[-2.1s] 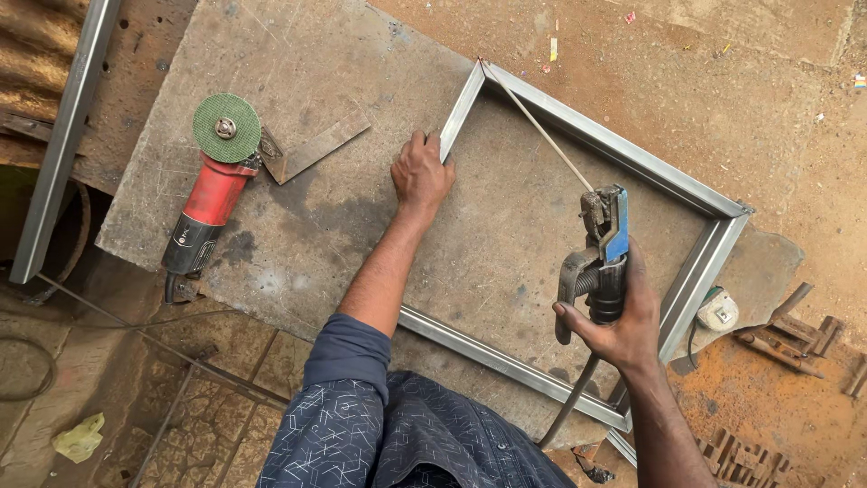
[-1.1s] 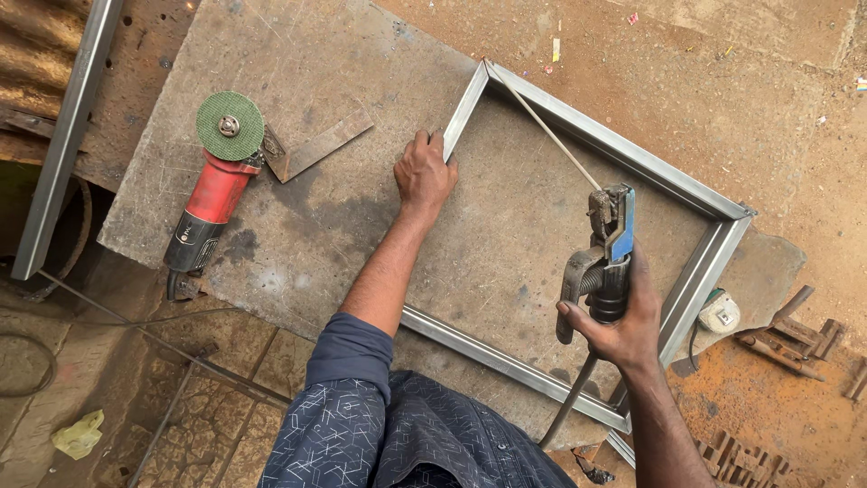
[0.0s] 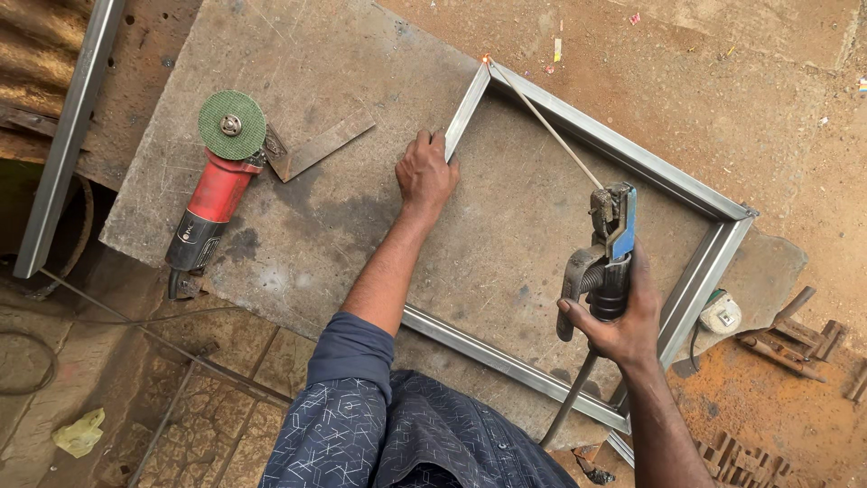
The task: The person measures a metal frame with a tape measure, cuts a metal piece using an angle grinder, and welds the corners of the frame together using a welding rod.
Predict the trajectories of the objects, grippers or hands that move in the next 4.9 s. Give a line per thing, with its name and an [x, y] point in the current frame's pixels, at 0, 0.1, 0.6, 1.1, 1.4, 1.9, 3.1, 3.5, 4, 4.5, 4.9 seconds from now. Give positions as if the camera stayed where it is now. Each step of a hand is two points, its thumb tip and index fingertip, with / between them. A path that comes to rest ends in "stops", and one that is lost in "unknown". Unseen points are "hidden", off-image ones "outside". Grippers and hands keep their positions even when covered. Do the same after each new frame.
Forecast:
blue and black electrode holder with welding rod: [611, 253] [611, 253] [612, 255] [610, 258] [614, 258] [704, 359] outside [815, 426] [824, 283] [774, 297] [774, 297]
white tape measure: [721, 313] [721, 313] [721, 313] [721, 313] [721, 313] [721, 313] [721, 313] [721, 313] [721, 313] [721, 313] [763, 305]
left hand: [452, 162]/[439, 142] [452, 161]/[439, 141] [452, 164]/[440, 144] [452, 162]/[439, 140] [454, 155]/[452, 148] [453, 164]/[439, 138] [418, 240]/[395, 239] [399, 227]/[375, 205] [400, 236]/[386, 212] [379, 283]/[404, 256] [391, 275]/[412, 252]
right hand: [563, 300]/[625, 231] [562, 301]/[625, 231] [563, 304]/[623, 230] [562, 304]/[624, 233] [563, 302]/[625, 235] [667, 351]/[677, 313] outside/[791, 467] [815, 452]/[857, 448] [765, 315]/[837, 293] [722, 301]/[754, 267] [715, 304]/[761, 287]

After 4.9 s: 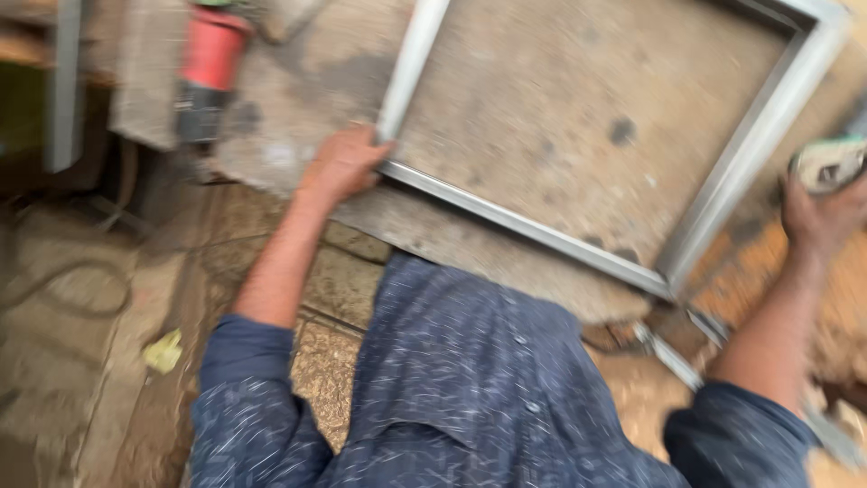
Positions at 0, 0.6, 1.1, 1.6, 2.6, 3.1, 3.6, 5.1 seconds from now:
white tape measure: [829, 165] [512, 242] [407, 220] [350, 162] [376, 145] [382, 144] [378, 145] [345, 244]
left hand: [371, 173]/[392, 145] [501, 294]/[536, 217] [424, 240]/[430, 197] [367, 170]/[361, 157] [388, 150]/[385, 141] [394, 154]/[387, 142] [394, 153]/[384, 138] [357, 239]/[349, 234]
right hand: [771, 179]/[837, 150] [507, 242]/[520, 209] [598, 271]/[615, 246] [613, 269]/[647, 257] [538, 282]/[562, 257] [419, 229]/[447, 190] [403, 194]/[431, 174] [468, 239]/[474, 217]

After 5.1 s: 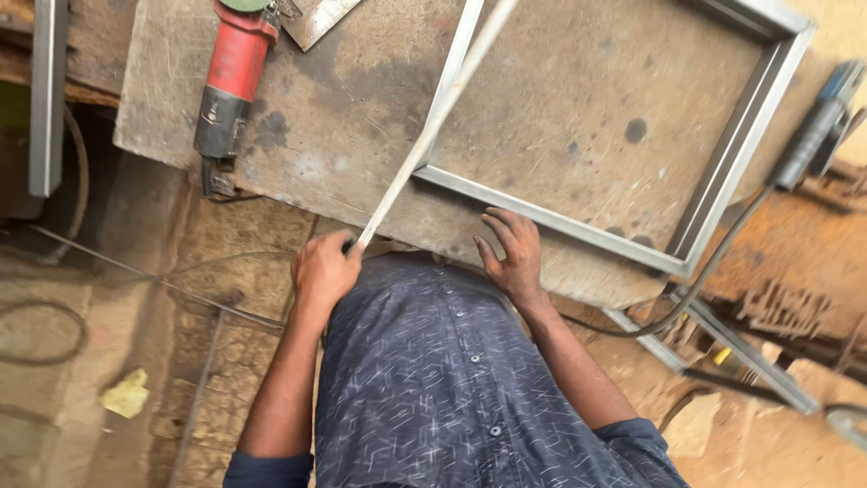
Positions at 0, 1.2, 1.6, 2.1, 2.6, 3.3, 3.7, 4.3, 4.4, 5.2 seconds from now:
blue and black electrode holder with welding rod: [822, 125] [822, 125] [806, 160] [692, 320] outside outside [405, 458] outside outside [308, 471]
white tape measure: [348, 248] [378, 255] [354, 214] [232, 206] stops
left hand: [361, 243]/[351, 238] [384, 243]/[373, 240] [363, 184]/[327, 183] [388, 116]/[366, 105] [406, 146]/[394, 128] [395, 131]/[384, 113] [393, 145]/[383, 110] [395, 209]/[403, 167] [385, 224]/[403, 171] [412, 194]/[401, 165]
right hand: [477, 239]/[485, 217] [846, 143]/[838, 142] [792, 131]/[794, 142] unknown

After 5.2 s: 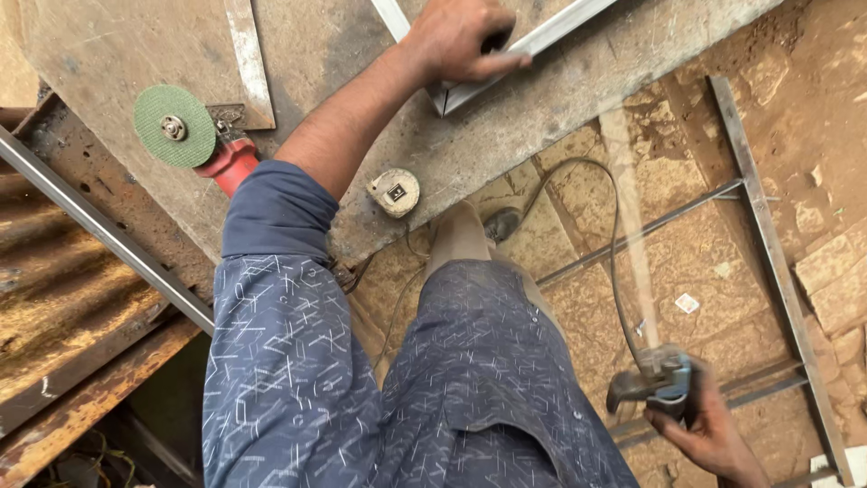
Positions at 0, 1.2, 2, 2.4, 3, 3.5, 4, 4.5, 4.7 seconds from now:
blue and black electrode holder with welding rod: [660, 382] [594, 406] [571, 400] [567, 398] [654, 379] [733, 36] [670, 10] [721, 17] [639, 7]
left hand: [523, 56]/[491, 46] [502, 85]/[481, 63] [504, 85]/[488, 59] [502, 85]/[483, 58] [505, 84]/[484, 54] [499, 85]/[479, 59] [507, 75]/[486, 55] [507, 73]/[489, 50] [506, 81]/[490, 55]
right hand: [650, 413]/[667, 362] [555, 436]/[603, 372] [535, 433]/[579, 374] [529, 431]/[576, 371] [620, 389]/[663, 350] [666, 62]/[814, 32] [619, 35]/outside [658, 47]/[780, 19] [599, 36]/[696, 0]

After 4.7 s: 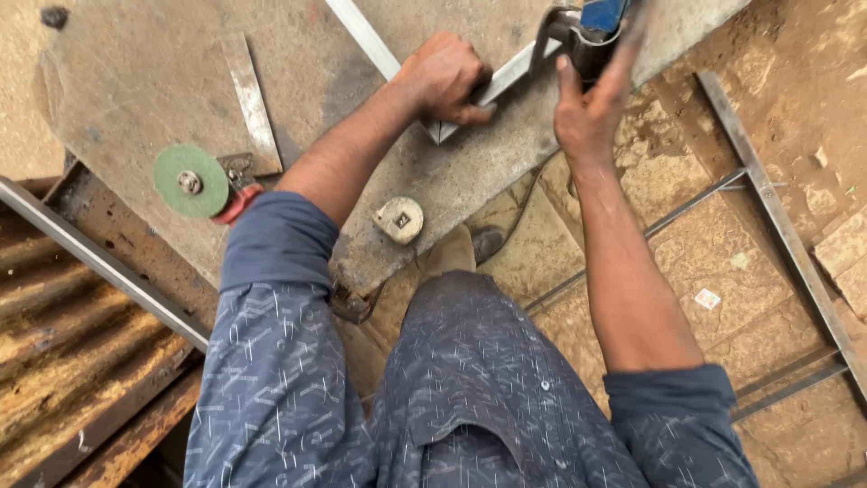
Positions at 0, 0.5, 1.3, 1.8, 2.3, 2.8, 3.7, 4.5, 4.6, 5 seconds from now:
blue and black electrode holder with welding rod: [593, 27] [583, 28] [659, 53] [768, 280] [641, 393] [580, 376] [570, 372] stops
left hand: [486, 110]/[468, 89] [481, 107]/[464, 85] [479, 93]/[459, 80] [478, 90]/[457, 73] [481, 89]/[456, 71] [478, 88]/[454, 69] [480, 84]/[457, 65] [482, 84]/[458, 66] [482, 84]/[458, 66] [476, 90]/[458, 70]
right hand: [564, 57]/[644, 14] [558, 52]/[630, 9] [615, 63]/[720, 28] [845, 296]/[821, 239] [603, 419]/[640, 375] [544, 404]/[594, 346] [535, 401]/[583, 340] stops

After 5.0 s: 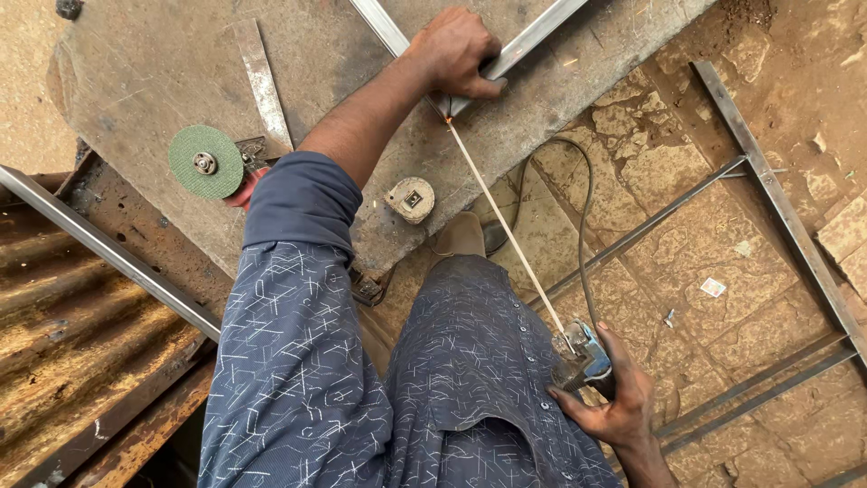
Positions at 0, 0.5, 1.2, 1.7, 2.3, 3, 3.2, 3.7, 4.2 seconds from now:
blue and black electrode holder with welding rod: [584, 361] [586, 359] [830, 374] outside outside outside outside outside outside
rectangular steel tube frame: [461, 11] [461, 11] [461, 11] [461, 11] [461, 11] [461, 11] [461, 11] outside outside
left hand: [495, 85]/[477, 65] [489, 84]/[472, 68] [492, 77]/[471, 55] [485, 81]/[488, 45] outside [782, 12]/[743, 2] [653, 131]/[622, 133] [551, 34]/[519, 62] [540, 36]/[513, 54]
right hand: [552, 388]/[599, 327] [553, 386]/[599, 321] outside unknown

